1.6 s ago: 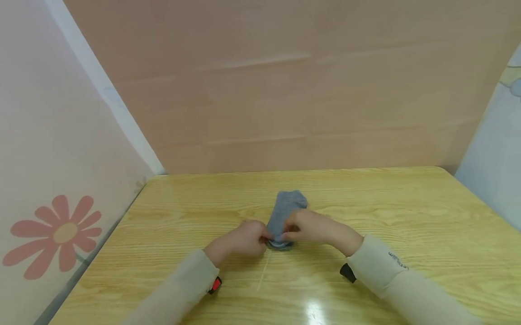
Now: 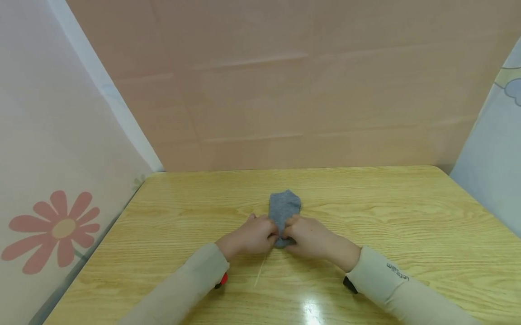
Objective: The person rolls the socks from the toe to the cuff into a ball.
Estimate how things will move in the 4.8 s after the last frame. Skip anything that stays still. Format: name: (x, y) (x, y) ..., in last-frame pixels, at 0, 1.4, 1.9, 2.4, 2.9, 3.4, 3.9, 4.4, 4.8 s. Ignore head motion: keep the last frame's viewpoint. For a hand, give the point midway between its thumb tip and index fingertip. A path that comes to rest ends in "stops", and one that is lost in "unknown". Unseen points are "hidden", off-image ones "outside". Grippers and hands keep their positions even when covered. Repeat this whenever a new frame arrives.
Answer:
left hand: (278, 245) (278, 241) (281, 239) (282, 234) (281, 241) (280, 240) (280, 240) (283, 238) (279, 238)
right hand: (289, 248) (292, 239) stops

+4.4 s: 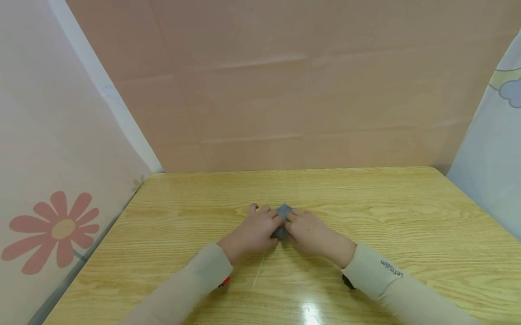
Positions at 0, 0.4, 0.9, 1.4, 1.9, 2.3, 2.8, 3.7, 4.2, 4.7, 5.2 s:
left hand: (283, 238) (278, 238) (278, 235) (282, 236) (282, 235) (284, 234) (282, 237) (289, 228) (287, 229) (285, 226) (282, 216)
right hand: (290, 235) (292, 237) (294, 238) (292, 237) (291, 235) (293, 236) (288, 235) (287, 225) (289, 225) (291, 221) (297, 209)

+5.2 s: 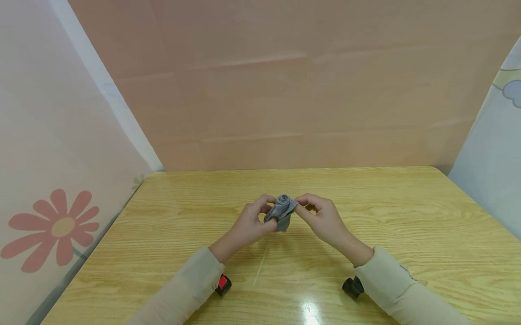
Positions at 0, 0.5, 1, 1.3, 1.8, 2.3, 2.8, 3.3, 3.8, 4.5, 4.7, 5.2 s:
pair of gray socks: (282, 212) (283, 226) (286, 239) (287, 237) (288, 243) (287, 238) (275, 215) (278, 213) (283, 214) (279, 213) (278, 215) (282, 225)
left hand: (282, 215) (286, 226) (289, 240) (291, 234) (295, 243) (292, 239) (278, 219) (279, 220) (283, 217) (282, 217) (281, 219) (285, 229)
right hand: (296, 208) (298, 211) (293, 224) (294, 226) (293, 235) (292, 229) (285, 224) (292, 224) (293, 227) (295, 227) (297, 226) (294, 219)

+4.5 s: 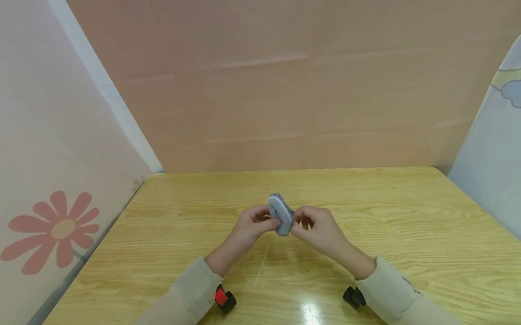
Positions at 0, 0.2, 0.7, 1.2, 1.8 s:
pair of gray socks: (281, 214) (280, 216) (284, 226) (283, 227) (292, 228)
left hand: (284, 218) (283, 219) (287, 230) (286, 233) (285, 226)
right hand: (298, 228) (299, 226) (297, 220) (297, 226) (302, 216)

